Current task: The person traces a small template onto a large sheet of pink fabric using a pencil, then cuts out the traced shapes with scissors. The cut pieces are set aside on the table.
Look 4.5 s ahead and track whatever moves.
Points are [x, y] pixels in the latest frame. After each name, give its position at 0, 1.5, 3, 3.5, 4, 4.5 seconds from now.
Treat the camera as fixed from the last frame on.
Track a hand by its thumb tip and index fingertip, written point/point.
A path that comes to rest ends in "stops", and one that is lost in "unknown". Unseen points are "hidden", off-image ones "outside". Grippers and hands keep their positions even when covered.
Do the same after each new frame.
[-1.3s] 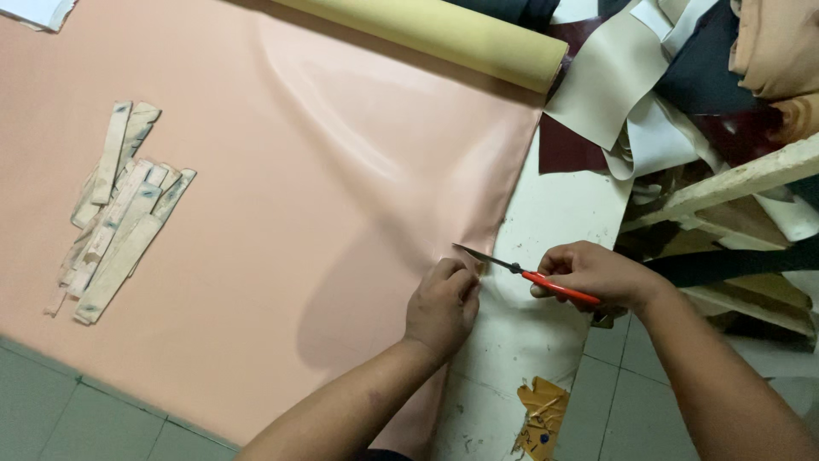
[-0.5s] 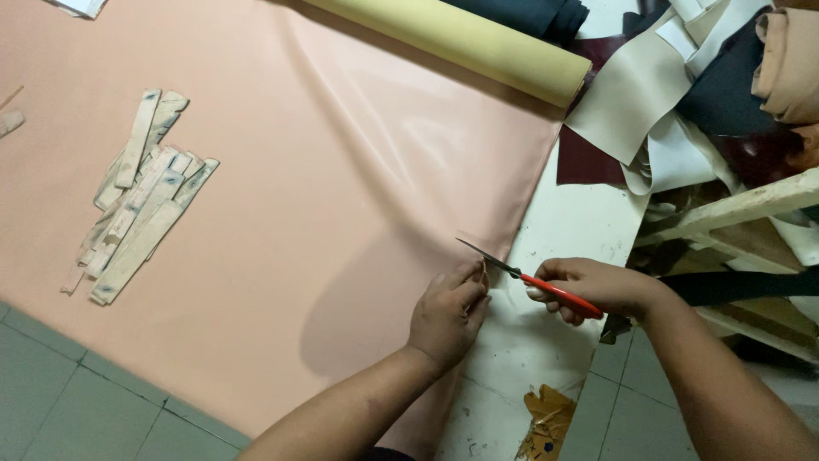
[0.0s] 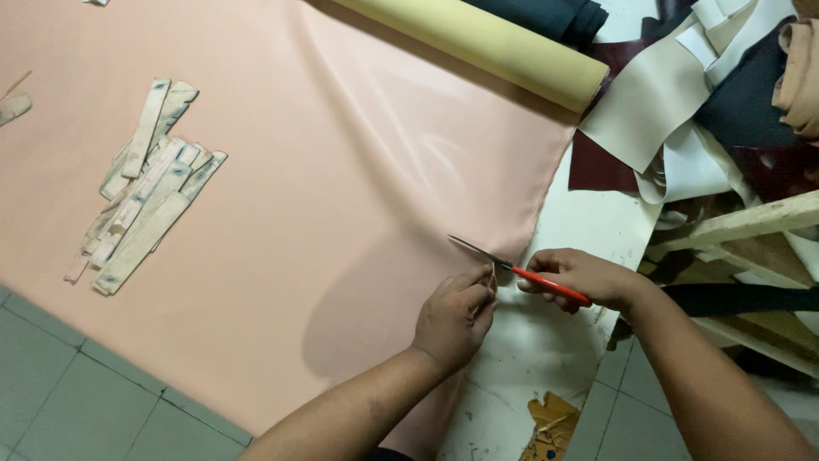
red-handled scissors: [520, 271] [454, 237] [436, 219] [434, 218] [414, 210] [414, 209]
left hand: [493, 307]/[488, 303] [488, 323]/[480, 320] [479, 339]/[475, 333] [471, 338]/[480, 317] [476, 344]/[472, 336] [465, 341]/[457, 340]
right hand: [526, 283]/[525, 289] [459, 245]/[468, 250] [439, 228]/[446, 233] [437, 226]/[441, 233] [415, 216]/[424, 226] [416, 219]/[423, 225]

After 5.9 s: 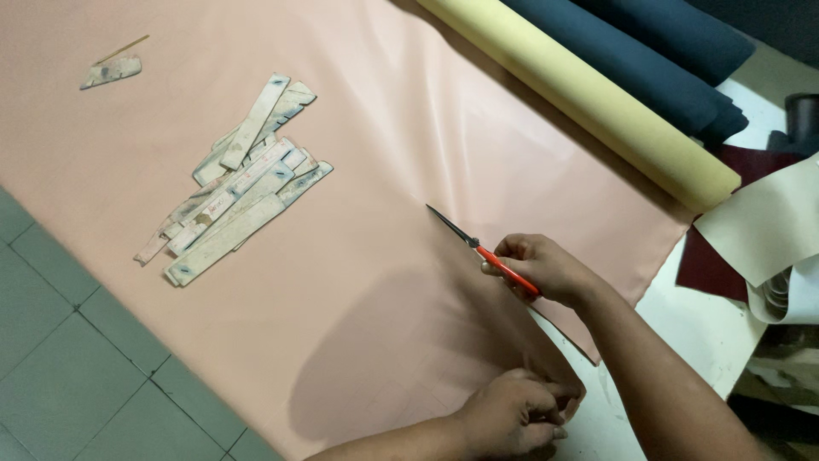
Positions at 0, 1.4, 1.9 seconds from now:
red-handled scissors: [485, 252] [359, 310] [373, 294]
stack of cardboard templates: [238, 183] [238, 183] [261, 186]
large pink fabric sheet: [335, 211] [286, 164] [286, 164]
left hand: [559, 436]/[554, 427] [320, 276]/[309, 207] [288, 202]/[260, 143]
right hand: [484, 265]/[492, 270] [334, 338]/[350, 326] [359, 313]/[389, 307]

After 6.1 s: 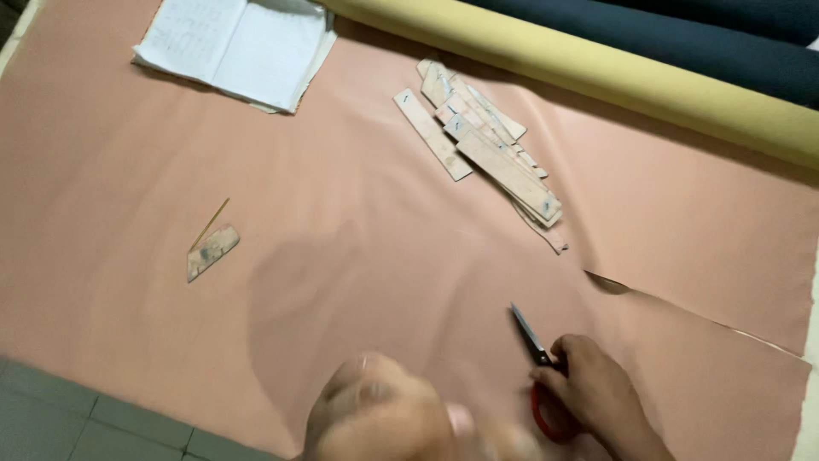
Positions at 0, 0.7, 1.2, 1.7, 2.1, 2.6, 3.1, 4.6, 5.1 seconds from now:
red-handled scissors: [544, 366] [615, 374] [685, 322] [641, 299] [631, 295] [608, 282] [585, 271] [537, 247] [512, 239]
large pink fabric sheet: [377, 250] [377, 250] [390, 245] [395, 252] [400, 256] [404, 257] [399, 251] [390, 248] [387, 246]
right hand: [537, 363]/[557, 349] [626, 411]/[616, 384] [688, 342]/[685, 322] [644, 307]/[651, 319] [634, 298]/[635, 304] [618, 295]/[612, 294] [591, 281]/[590, 284] [547, 253]/[548, 259] [514, 247]/[522, 250]

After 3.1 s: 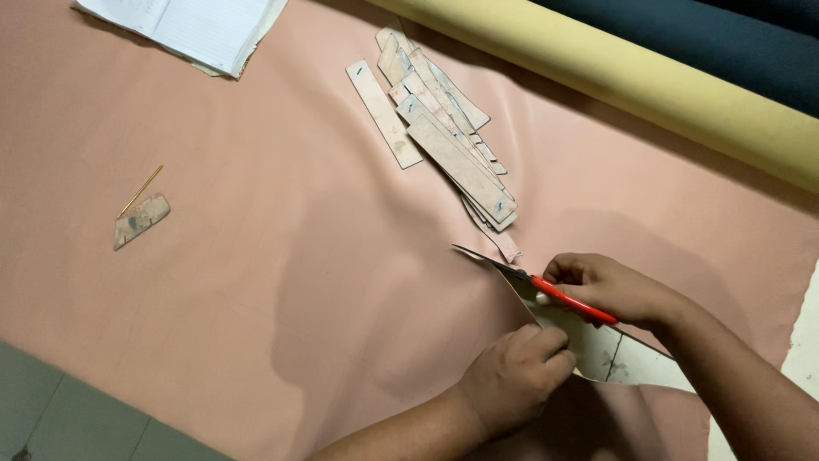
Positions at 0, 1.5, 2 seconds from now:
red-handled scissors: [536, 283] [489, 251] [461, 239]
left hand: [559, 375]/[565, 366] [490, 308]/[491, 305] [486, 317]/[485, 318]
right hand: [539, 295]/[542, 297] [496, 259]/[501, 264] [458, 249]/[472, 252]

